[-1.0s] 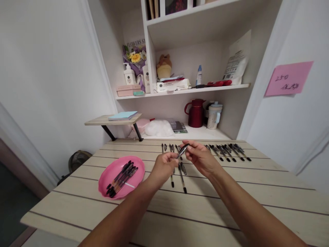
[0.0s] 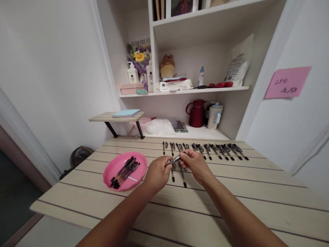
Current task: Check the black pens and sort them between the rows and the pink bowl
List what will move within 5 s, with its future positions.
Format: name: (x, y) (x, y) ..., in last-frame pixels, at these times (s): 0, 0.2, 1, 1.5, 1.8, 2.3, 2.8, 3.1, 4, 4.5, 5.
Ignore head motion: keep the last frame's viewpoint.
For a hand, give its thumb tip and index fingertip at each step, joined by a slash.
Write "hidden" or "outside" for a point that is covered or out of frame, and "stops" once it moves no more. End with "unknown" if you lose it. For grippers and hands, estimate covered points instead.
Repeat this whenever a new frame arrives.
black pen: (173, 161) (157, 155) (131, 165) hidden hidden hidden hidden hidden hidden hidden hidden
black pen: (183, 177) (183, 177) (183, 177) (183, 177) (185, 179) (194, 184) (185, 180) (186, 179) (189, 172) stops
left hand: (171, 167)/(176, 161) (151, 162)/(155, 159) (132, 177)/(132, 175) (177, 171)/(177, 170) (184, 173)/(184, 168) (196, 182)/(193, 175) (189, 179)/(188, 177) (188, 181)/(188, 178) (190, 179)/(189, 179) stops
right hand: (180, 153)/(181, 155) (181, 154)/(181, 156) (189, 162)/(189, 164) (185, 169)/(185, 163) (189, 169)/(188, 169) (204, 168)/(203, 170) (196, 159)/(197, 158) (193, 161)/(194, 159) (194, 162)/(194, 166) (196, 161)/(192, 163) (194, 164)/(195, 166)

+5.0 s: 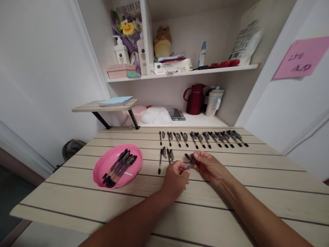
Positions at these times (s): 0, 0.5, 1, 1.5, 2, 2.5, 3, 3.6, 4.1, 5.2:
black pen: (190, 165) (190, 165) (188, 164) (185, 160) (187, 162) (189, 161) (187, 163) (132, 150) hidden hidden
black pen cap: (188, 157) (188, 157) (188, 157) (188, 157) (203, 145) (197, 151) (193, 156) (135, 145) hidden hidden
left hand: (191, 171)/(188, 171) (190, 171)/(187, 171) (188, 171)/(186, 169) (186, 168)/(183, 167) (187, 170)/(185, 169) (187, 170)/(186, 168) (186, 170)/(186, 168) (128, 156)/(129, 158) (154, 163)/(154, 165) (174, 165)/(174, 156)
right hand: (194, 155)/(194, 157) (196, 153)/(193, 156) (193, 156)/(192, 156) (195, 152)/(194, 153) (200, 148)/(200, 147) (194, 153)/(193, 152) (192, 158)/(190, 157) (194, 154)/(192, 158) (192, 156)/(191, 160) (179, 163)/(177, 163)

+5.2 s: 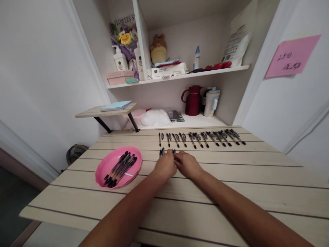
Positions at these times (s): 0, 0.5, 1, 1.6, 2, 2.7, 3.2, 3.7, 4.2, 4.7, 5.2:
black pen: (170, 152) (170, 151) (181, 151) (183, 153) (184, 154) (184, 154) (181, 154) (183, 154) (181, 156) (183, 154) (184, 154)
left hand: (173, 165)/(173, 157) (169, 162)/(170, 152) (176, 164)/(178, 159) (175, 166)/(179, 162) (175, 164)/(181, 162) (183, 161)/(184, 161) (181, 161)/(184, 160) (184, 161)/(184, 160) (185, 161)/(185, 162) (186, 162)/(186, 160) (186, 162)/(185, 159)
right hand: (177, 163)/(175, 163) (186, 153)/(187, 153) (193, 148)/(193, 146) (193, 151)/(192, 146) (193, 153)/(192, 146) (192, 152)/(189, 150) (189, 151)/(187, 151) (191, 149)/(187, 148) (191, 150)/(186, 149) (192, 149)/(189, 148) (191, 150)/(191, 151)

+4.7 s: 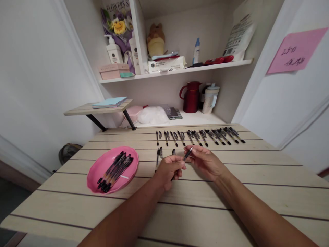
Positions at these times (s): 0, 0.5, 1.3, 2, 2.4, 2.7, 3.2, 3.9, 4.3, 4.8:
black pen: (185, 158) (185, 158) (184, 157) (154, 140) (169, 146) (171, 144) (169, 146) (166, 145) (131, 138) (124, 162)
black pen cap: (174, 152) (174, 152) (174, 152) (172, 151) (180, 130) (178, 131) (172, 138) (168, 140) (136, 133) hidden
left hand: (186, 163)/(185, 161) (185, 164)/(184, 160) (185, 163)/(184, 161) (156, 144)/(155, 143) (169, 151)/(169, 151) (169, 151)/(169, 151) (169, 153)/(169, 152) (165, 151)/(167, 149) (128, 147)/(130, 146) (128, 161)/(129, 162)
right hand: (192, 150)/(189, 149) (191, 151)/(191, 151) (191, 151)/(190, 150) (171, 154)/(173, 151) (179, 131)/(181, 131) (176, 133)/(178, 131) (169, 142)/(170, 141) (171, 140)/(171, 144) (169, 146)/(170, 152) (166, 151)/(169, 155)

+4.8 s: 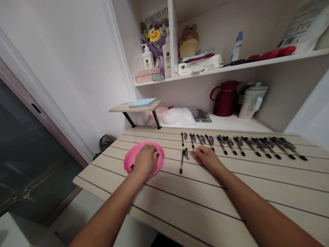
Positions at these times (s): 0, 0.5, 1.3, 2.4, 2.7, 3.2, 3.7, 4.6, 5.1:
black pen: (182, 161) (184, 153) (190, 153) (189, 151) (189, 151) (190, 150) (190, 153) (190, 152) (187, 149)
black pen cap: (186, 153) (186, 153) (186, 153) (186, 153) (186, 153) (186, 153) (186, 153) (186, 153) (192, 146)
left hand: (157, 154)/(157, 155) (184, 163)/(182, 156) (188, 160)/(189, 159) (188, 158)/(188, 156) (188, 158)/(187, 155) (189, 158)/(188, 156) (189, 159)/(188, 157) (188, 159)/(188, 157) (186, 155)/(185, 154)
right hand: (192, 151)/(195, 156) (190, 160)/(190, 158) (200, 139)/(201, 141) (194, 141)/(196, 144) (196, 138)/(195, 142) (196, 140)/(194, 141) (194, 141)/(194, 144) stops

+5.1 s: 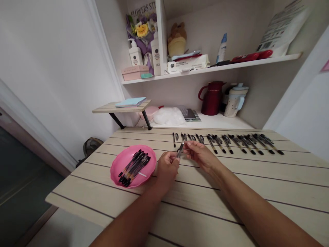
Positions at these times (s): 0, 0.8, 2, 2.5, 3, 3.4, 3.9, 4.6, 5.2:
black pen: (179, 151) (181, 152) (178, 152) (158, 143) (134, 159) hidden hidden hidden hidden
black pen: (174, 139) (174, 139) (174, 139) (174, 139) (174, 139) (174, 139) (174, 139) (174, 138) (160, 146)
black pen cap: (185, 145) (196, 134) (182, 144) (164, 137) hidden hidden hidden hidden hidden
left hand: (178, 159)/(177, 157) (179, 159)/(180, 160) (176, 161)/(178, 159) (152, 151)/(154, 150) (139, 166)/(132, 159) (141, 168)/(133, 159) (162, 153)/(158, 147) (175, 146)/(174, 143) (172, 150)/(170, 150)
right hand: (186, 144)/(186, 145) (191, 137)/(192, 136) (179, 149)/(180, 148) (188, 170)/(194, 174) (188, 170)/(192, 175) (189, 170)/(192, 175) (189, 170)/(193, 176) (189, 170)/(193, 175) (179, 139)/(178, 138)

